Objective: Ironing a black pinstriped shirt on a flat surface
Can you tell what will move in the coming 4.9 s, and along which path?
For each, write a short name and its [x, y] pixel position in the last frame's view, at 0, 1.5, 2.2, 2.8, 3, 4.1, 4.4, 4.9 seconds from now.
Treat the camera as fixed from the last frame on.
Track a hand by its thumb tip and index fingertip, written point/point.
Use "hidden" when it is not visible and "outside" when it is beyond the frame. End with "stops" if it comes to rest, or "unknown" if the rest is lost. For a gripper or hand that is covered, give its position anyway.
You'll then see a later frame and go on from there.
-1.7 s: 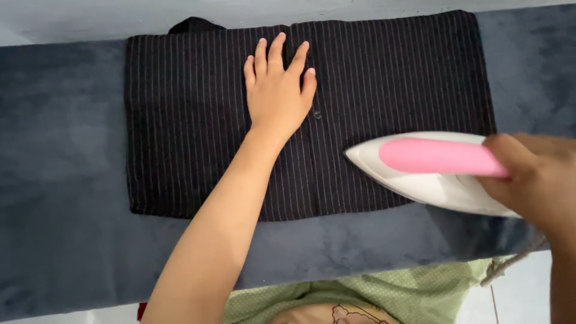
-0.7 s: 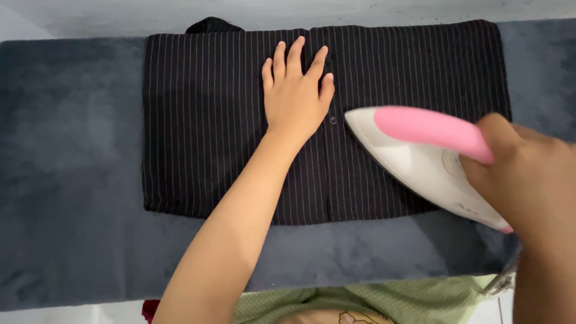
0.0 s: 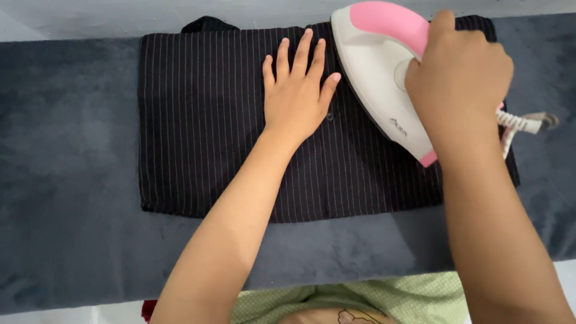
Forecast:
white and pink iron: [396, 76] [490, 57] [468, 147] [446, 133] [434, 133] [413, 162] [435, 114] [427, 75]
left hand: [337, 77]/[321, 43] [336, 79]/[324, 46] [335, 80]/[323, 48] [340, 90]/[324, 47] [337, 91]/[324, 49] [328, 89]/[325, 49] [325, 87]/[326, 48] [320, 85]/[325, 46]
right hand: [429, 61]/[447, 44] [523, 44]/[543, 21] [500, 134]/[514, 120] [486, 109]/[503, 104] [474, 112]/[490, 101] [449, 155]/[449, 138] [464, 107]/[469, 84] [459, 51]/[475, 40]

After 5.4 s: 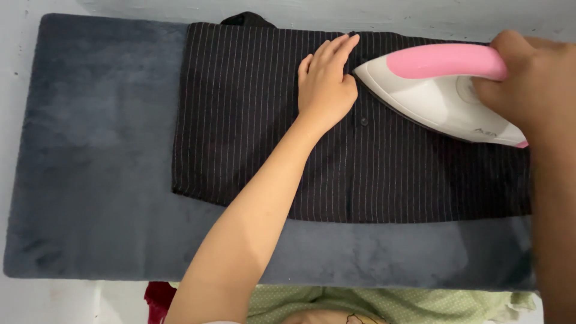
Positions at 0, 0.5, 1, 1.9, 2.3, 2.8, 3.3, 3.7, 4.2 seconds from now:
white and pink iron: [445, 90] [463, 74] [450, 50] [460, 25] [526, 34] [573, 38] outside outside outside
left hand: [342, 77]/[354, 36] [356, 77]/[351, 34] [356, 79]/[341, 23] [355, 76]/[359, 46] [357, 76]/[360, 47] [365, 92]/[370, 51] [445, 202]/[454, 159] stops
right hand: [496, 73]/[505, 67] [509, 62]/[517, 49] [494, 36]/[494, 20] [506, 11]/outside [568, 23]/outside outside outside outside outside

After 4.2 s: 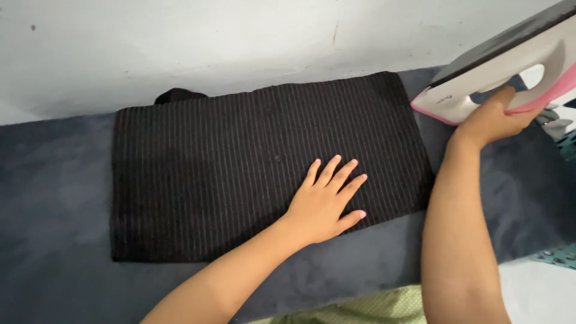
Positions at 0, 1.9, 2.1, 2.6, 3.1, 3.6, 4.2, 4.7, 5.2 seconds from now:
white and pink iron: [500, 70] [417, 98] stops
black pinstriped shirt: [270, 169] outside outside [287, 183] [302, 201] [282, 203] [282, 203] [285, 200] [280, 197]
left hand: [362, 215]/[361, 175] outside outside [80, 307]/[84, 292] unknown

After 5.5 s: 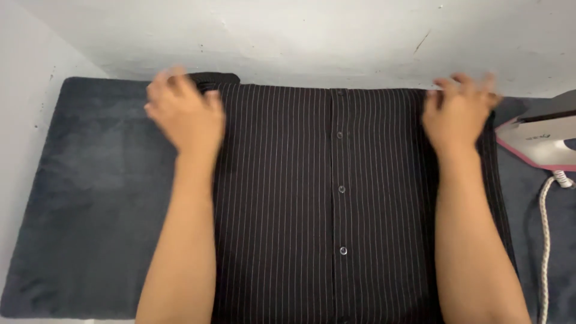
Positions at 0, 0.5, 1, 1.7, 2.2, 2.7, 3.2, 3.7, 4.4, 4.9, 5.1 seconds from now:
white and pink iron: [542, 135] [542, 135] [542, 135] [542, 135] outside [477, 147] [476, 158] [458, 130] [428, 109] [426, 114] [417, 96]
left hand: [215, 92]/[182, 72] [332, 144]/[322, 111] [340, 153]/[326, 110] [354, 134]/[329, 104] [354, 130]/[345, 101] [351, 131]/[342, 102] stops
right hand: [436, 95]/[438, 87] [389, 104]/[390, 87] [414, 128]/[419, 103] outside outside [510, 153]/[534, 149] [511, 138]/[532, 154] [492, 104]/[525, 122] [451, 69]/[485, 90] [452, 80]/[486, 102] [443, 56]/[477, 76]

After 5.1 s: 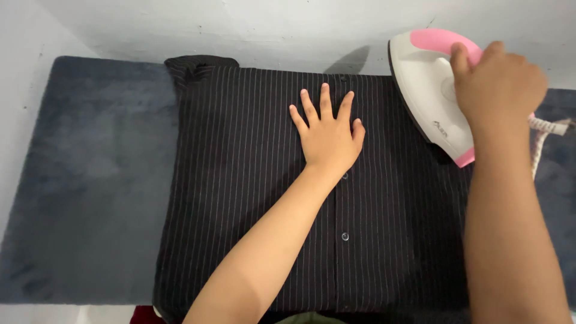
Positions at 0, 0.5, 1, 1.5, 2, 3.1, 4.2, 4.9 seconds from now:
white and pink iron: [435, 90] [421, 121] [412, 90] [400, 127] [392, 92] [438, 122] [430, 102] [432, 112]
right hand: [458, 49]/[492, 72] [442, 86]/[477, 104] [429, 52]/[463, 72] [416, 92]/[452, 115] [406, 53]/[439, 72] [456, 93]/[479, 101] [466, 67]/[466, 83] [469, 80]/[468, 93]

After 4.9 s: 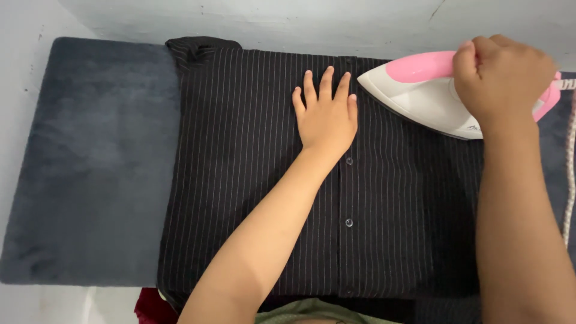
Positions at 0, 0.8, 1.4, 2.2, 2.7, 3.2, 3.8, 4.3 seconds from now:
white and pink iron: [441, 93] [444, 101] [446, 119] [447, 133] [449, 141] [446, 157] [450, 182] [456, 215]
right hand: [482, 58]/[480, 72] [484, 68]/[480, 77] [480, 87]/[484, 97] [478, 101]/[483, 113] [474, 108]/[481, 124] [471, 131]/[479, 145] [478, 161]/[483, 172] [479, 206]/[480, 212]

